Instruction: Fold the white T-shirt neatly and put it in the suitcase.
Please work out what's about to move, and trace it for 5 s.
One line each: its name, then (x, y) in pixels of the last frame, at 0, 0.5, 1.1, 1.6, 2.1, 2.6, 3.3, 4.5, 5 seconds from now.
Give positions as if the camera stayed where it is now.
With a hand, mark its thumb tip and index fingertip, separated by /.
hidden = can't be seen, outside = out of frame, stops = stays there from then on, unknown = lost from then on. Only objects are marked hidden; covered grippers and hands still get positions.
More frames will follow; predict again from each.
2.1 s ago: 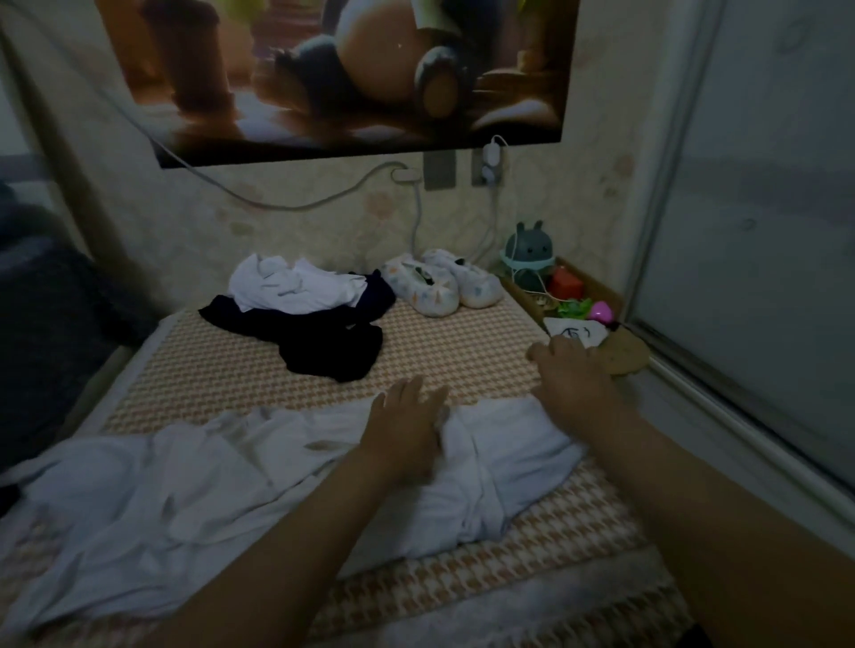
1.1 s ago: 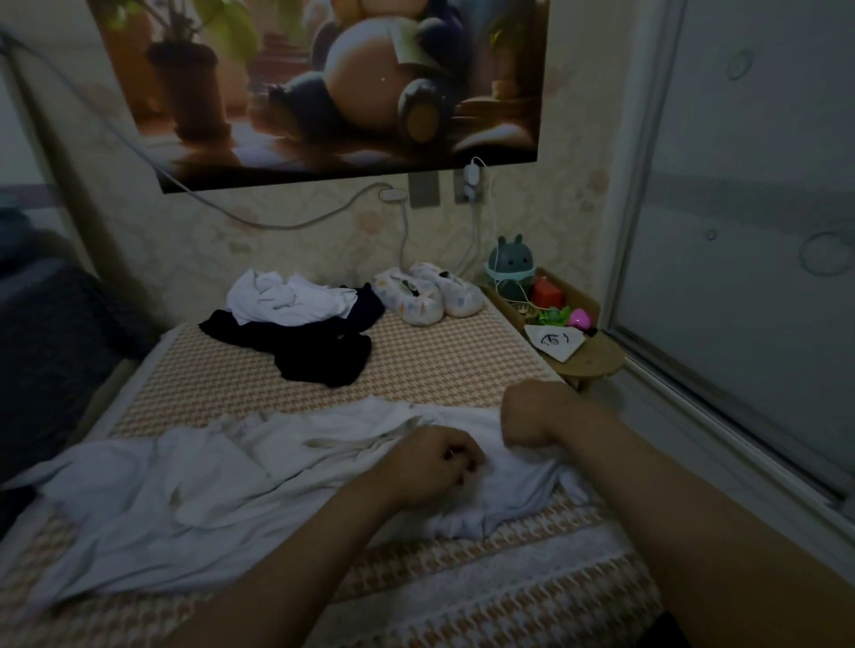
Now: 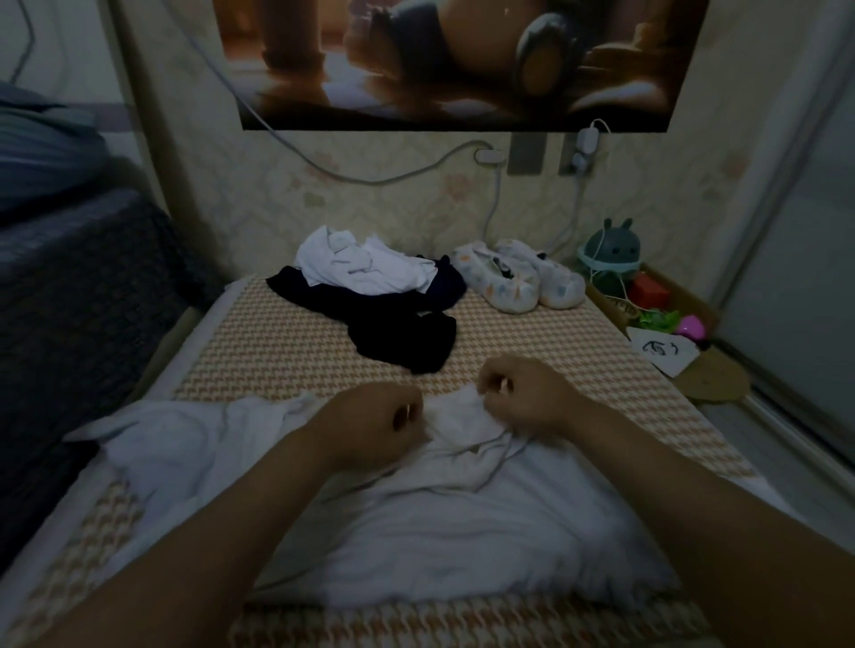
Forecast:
white T-shirt: (421, 505) (419, 500) (418, 495) (410, 489) (396, 494) (382, 493) (411, 480) (439, 473) (456, 539)
left hand: (422, 426)/(410, 423) (361, 431)/(375, 418) (381, 470)/(383, 428) (319, 419)/(340, 421) (310, 429)/(293, 404) (283, 463)/(274, 461) (342, 439)/(362, 416) (432, 497)/(410, 502) (433, 641)/outside
right hand: (485, 397)/(481, 391) (506, 364)/(532, 392) (489, 404)/(462, 393) (504, 374)/(528, 397) (440, 408)/(427, 388) (440, 350)/(447, 366) (464, 428)/(465, 402) (565, 448)/(579, 457) (645, 586)/(681, 620)

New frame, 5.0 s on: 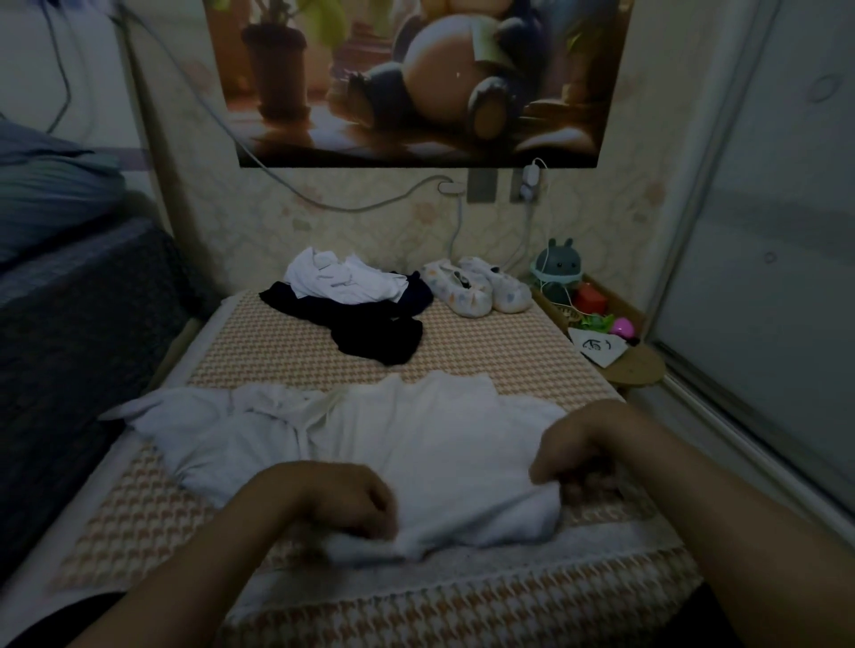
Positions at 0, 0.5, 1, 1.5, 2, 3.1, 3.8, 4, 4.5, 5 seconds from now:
white T-shirt: (407, 461) (425, 476) (426, 469) (380, 479) (383, 445) (325, 478) (342, 473) (337, 473) (345, 464) (360, 474)
left hand: (390, 526)/(385, 538) (392, 394)/(384, 369) (373, 356)/(376, 346) (258, 367)/(261, 387) (148, 411)/(157, 422) (211, 460)/(196, 467) (176, 376)/(176, 372) (219, 408)/(241, 381) (194, 369)/(195, 354) (177, 459)/(157, 437)
right hand: (537, 486)/(557, 503) (485, 394)/(504, 392) (515, 375)/(513, 369) (404, 408)/(400, 393) (279, 446)/(272, 398) (277, 423)/(318, 428) (314, 380)/(314, 382) (296, 426)/(291, 394) (343, 356)/(338, 346) (278, 443)/(272, 418)

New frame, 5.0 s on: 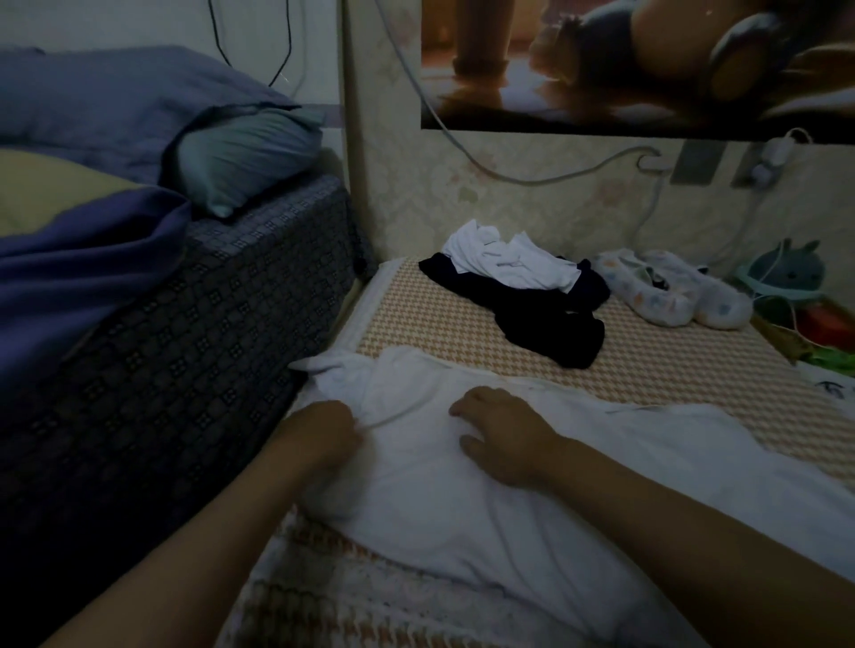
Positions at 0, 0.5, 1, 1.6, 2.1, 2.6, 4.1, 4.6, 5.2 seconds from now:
white T-shirt: (548, 494) (586, 480) (568, 503) (577, 508) (575, 512) (604, 515) (549, 530) (532, 515) (498, 504)
left hand: (361, 427)/(341, 397) (301, 471)/(292, 457) (503, 515)/(488, 443) outside/(729, 614) outside outside (620, 504)/(597, 497) (649, 518)/(605, 437) (353, 401)/(343, 380)
right hand: (461, 436)/(452, 404) (458, 495)/(458, 431) (661, 479)/(670, 455) (827, 576)/(798, 539) outside outside (683, 486)/(676, 470) (630, 468)/(625, 424) (391, 403)/(388, 382)

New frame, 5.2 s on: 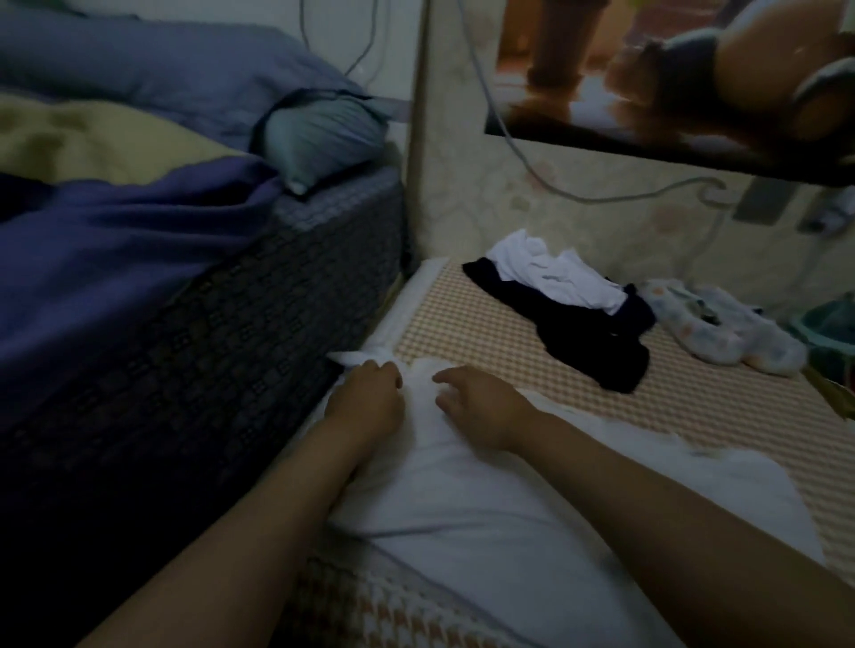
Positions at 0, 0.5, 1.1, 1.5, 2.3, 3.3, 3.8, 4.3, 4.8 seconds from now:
white T-shirt: (534, 514) (482, 484) (501, 480) (553, 504) (560, 504) (558, 503) (555, 507) (608, 535) (656, 561)
left hand: (400, 389)/(390, 368) (377, 384)/(359, 366) (388, 341)/(384, 330) (443, 449)/(452, 451) (409, 436)/(422, 425) (442, 423)/(459, 417) (407, 414)/(405, 406) (523, 451)/(509, 444) (641, 472)/(648, 477)
right hand: (439, 397)/(435, 377) (382, 362)/(389, 340) (437, 370)/(424, 351) (445, 366)/(442, 381) (491, 369)/(482, 370) (492, 349)/(498, 362) (441, 400)/(414, 378) (560, 388)/(555, 382) (674, 440)/(644, 423)

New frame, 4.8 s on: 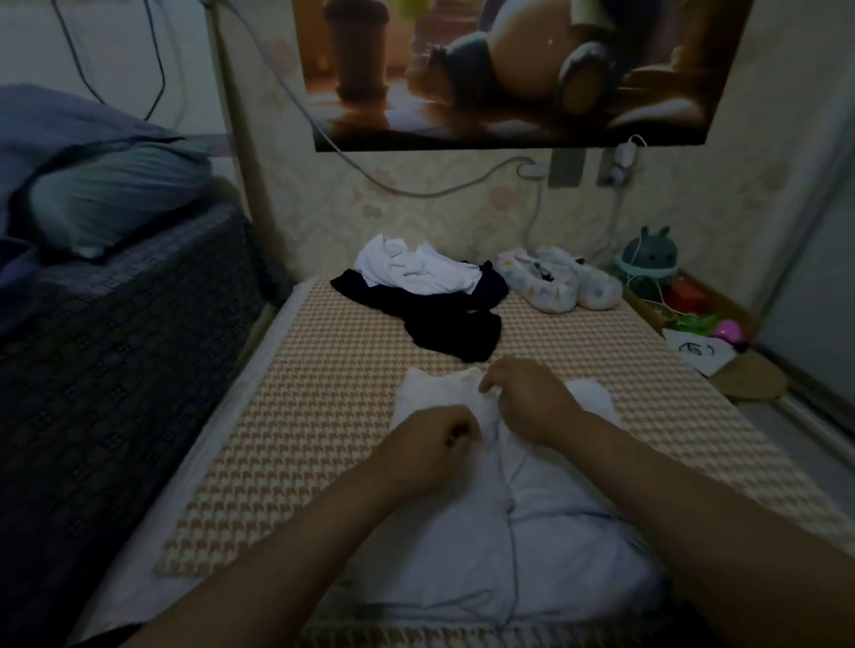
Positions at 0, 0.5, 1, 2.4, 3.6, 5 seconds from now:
white T-shirt: (501, 501) (495, 494) (513, 503) (449, 506) (442, 494) (458, 439)
left hand: (465, 431)/(475, 434) (456, 517)/(473, 456) (528, 485)/(511, 444) (387, 451)/(404, 460) (393, 464)/(380, 452) (407, 413)/(390, 393)
right hand: (505, 393)/(483, 386) (477, 374)/(481, 379) (561, 403)/(537, 397) (456, 398)/(439, 372) (427, 472)/(417, 432) (498, 414)/(506, 432)

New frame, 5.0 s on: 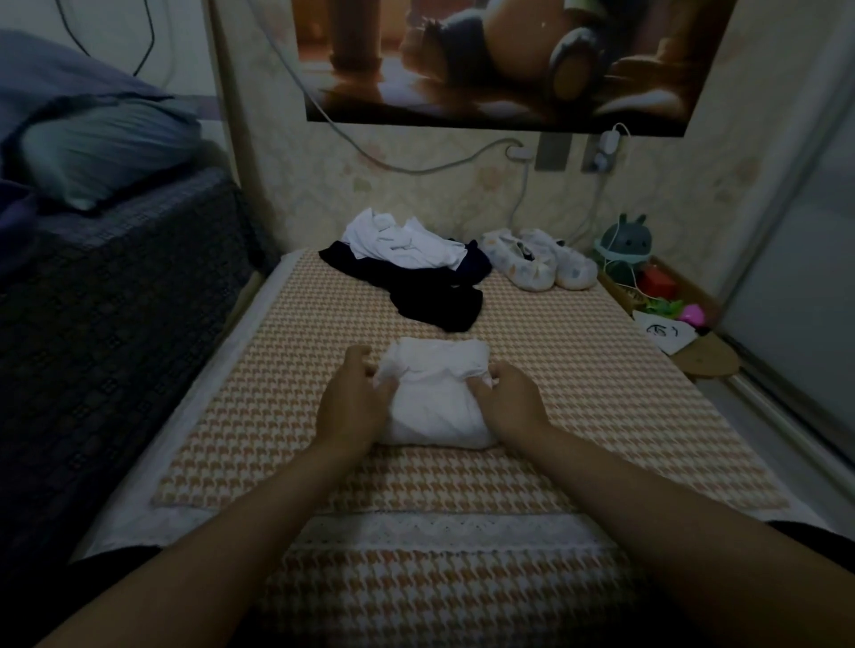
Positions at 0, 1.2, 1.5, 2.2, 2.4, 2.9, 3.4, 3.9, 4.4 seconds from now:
white T-shirt: (436, 394) (440, 391) (442, 385) (426, 395) (431, 413) (519, 422) (622, 408) (626, 443) (630, 433)
left hand: (390, 368)/(375, 351) (410, 371)/(396, 370) (416, 366)/(424, 348) (426, 364)/(412, 360) (439, 382)/(404, 369) (540, 403)/(521, 361) (626, 424)/(619, 367) (624, 466)/(620, 408) (645, 443)/(639, 431)
right hand: (473, 373)/(479, 389) (475, 380)/(477, 371) (468, 360)/(458, 354) (448, 382)/(445, 357) (453, 404)/(455, 374) (521, 458)/(514, 384) (640, 431)/(649, 391) (618, 465)/(637, 399) (649, 445)/(643, 416)

